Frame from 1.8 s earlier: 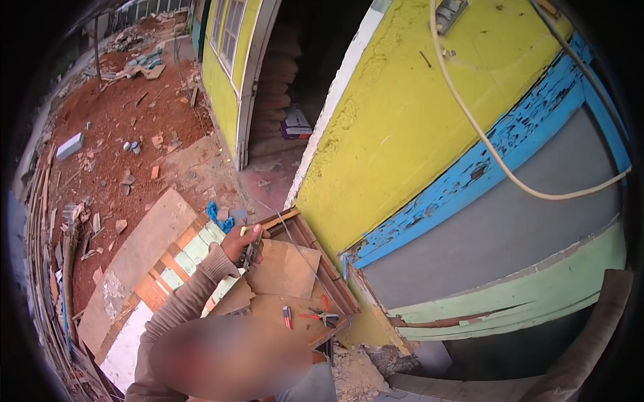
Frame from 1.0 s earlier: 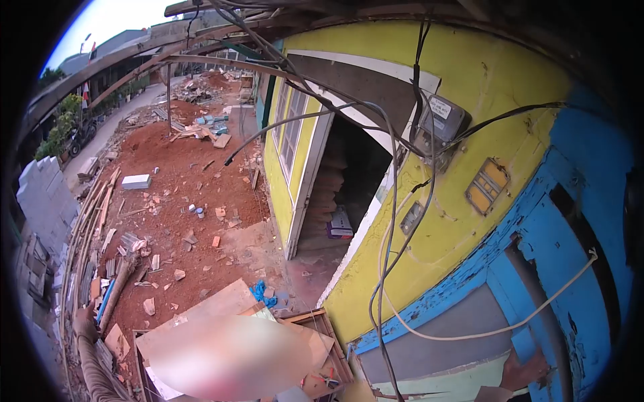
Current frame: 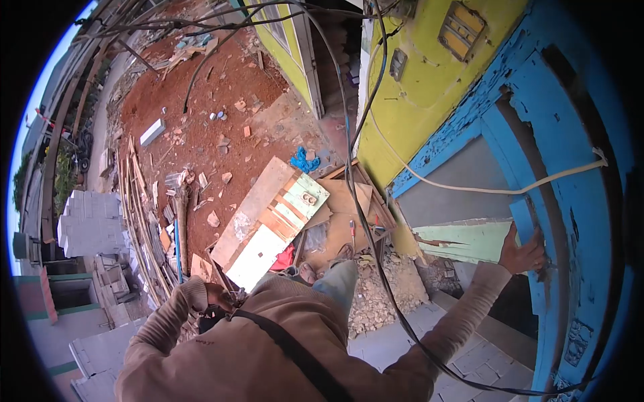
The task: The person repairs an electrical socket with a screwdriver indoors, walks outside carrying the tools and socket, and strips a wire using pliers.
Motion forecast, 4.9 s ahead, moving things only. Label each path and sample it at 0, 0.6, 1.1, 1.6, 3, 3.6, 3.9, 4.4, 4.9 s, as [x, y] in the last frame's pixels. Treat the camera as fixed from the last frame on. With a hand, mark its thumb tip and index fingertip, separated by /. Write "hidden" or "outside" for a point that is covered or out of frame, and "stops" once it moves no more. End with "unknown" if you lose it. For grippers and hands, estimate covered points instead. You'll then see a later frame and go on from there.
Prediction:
electrical socket: [229, 298] hidden hidden hidden [204, 288] [203, 256] [208, 257] [210, 236] [284, 195]
left hand: [233, 314]/[224, 303] [233, 325]/[228, 319] [241, 326]/[238, 325] [231, 310]/[236, 314] [212, 269]/[219, 283] [221, 239]/[217, 249] [226, 239]/[222, 251] [225, 216]/[223, 236] [291, 172]/[298, 194]
right hand: [517, 220]/[538, 226] [520, 221]/[539, 226] [520, 224]/[538, 229] [522, 225]/[541, 232] [517, 220]/[538, 227] [515, 218]/[536, 225] [515, 219]/[537, 227] [518, 230]/[542, 236] [365, 273]/[371, 280]

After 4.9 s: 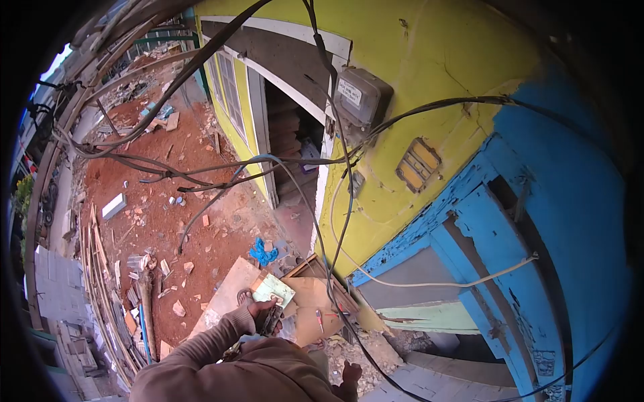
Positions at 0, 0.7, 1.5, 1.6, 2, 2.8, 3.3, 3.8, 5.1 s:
electrical socket: [270, 319] [288, 339] [310, 333] [319, 335] [422, 336] [499, 312] [497, 305] stops
white electrical cable: [413, 284] [413, 284] [413, 284] [413, 284] [413, 284] [475, 248] [395, 299] [380, 313] [370, 330]
left hand: [273, 299]/[282, 316] [297, 335]/[298, 337] [317, 308]/[328, 326] [323, 307]/[339, 323] [422, 303]/[440, 308] [486, 280]/[480, 290] [405, 311]/[398, 321] [391, 322]/[386, 331] [381, 341]/[379, 346]
right hand: [342, 362]/[348, 366] [321, 372]/[321, 371] [494, 278]/[505, 282] [458, 296]/[473, 299] [411, 347]/[442, 335] [494, 319]/[509, 318] [493, 313]/[509, 312] [494, 316]/[512, 315] [490, 302]/[507, 319]

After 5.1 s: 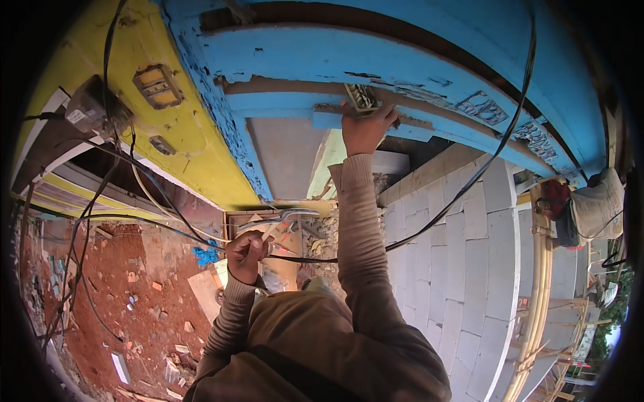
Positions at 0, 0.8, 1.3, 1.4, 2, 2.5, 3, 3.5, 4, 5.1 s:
white electrical cable: [272, 230] [235, 222] [211, 227] [194, 239] [229, 216] [261, 248] [229, 262] [216, 264] [246, 208] [237, 222]
left hand: [256, 239]/[269, 242] [230, 230]/[236, 220] [191, 247]/[202, 242] [155, 245]/[166, 236] [277, 202]/[274, 197] [265, 280]/[264, 273] [261, 255]/[262, 248] [250, 226]/[251, 230] [246, 210]/[246, 214] [241, 227]/[241, 231]
right hand: [343, 102]/[382, 99] [265, 225]/[263, 204] [250, 296]/[248, 292] [265, 307]/[266, 304] [286, 238]/[289, 224] [284, 235]/[278, 240] [264, 251]/[262, 254] [292, 237]/[297, 235] [301, 234]/[301, 232] [284, 237]/[285, 234]

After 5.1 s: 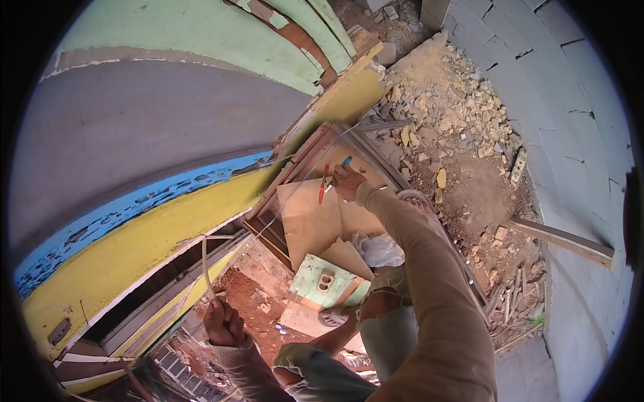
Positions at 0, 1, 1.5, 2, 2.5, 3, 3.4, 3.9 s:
white electrical cable: [209, 284] [184, 356] outside hidden hidden hidden hidden hidden
teal-handled wire stripping pliers: [340, 169] [428, 343] outside hidden hidden hidden hidden hidden
left hand: [212, 300]/[221, 302] [191, 379]/[192, 346] unknown
right hand: [342, 187]/[340, 180] [442, 367]/[443, 348] outside unknown

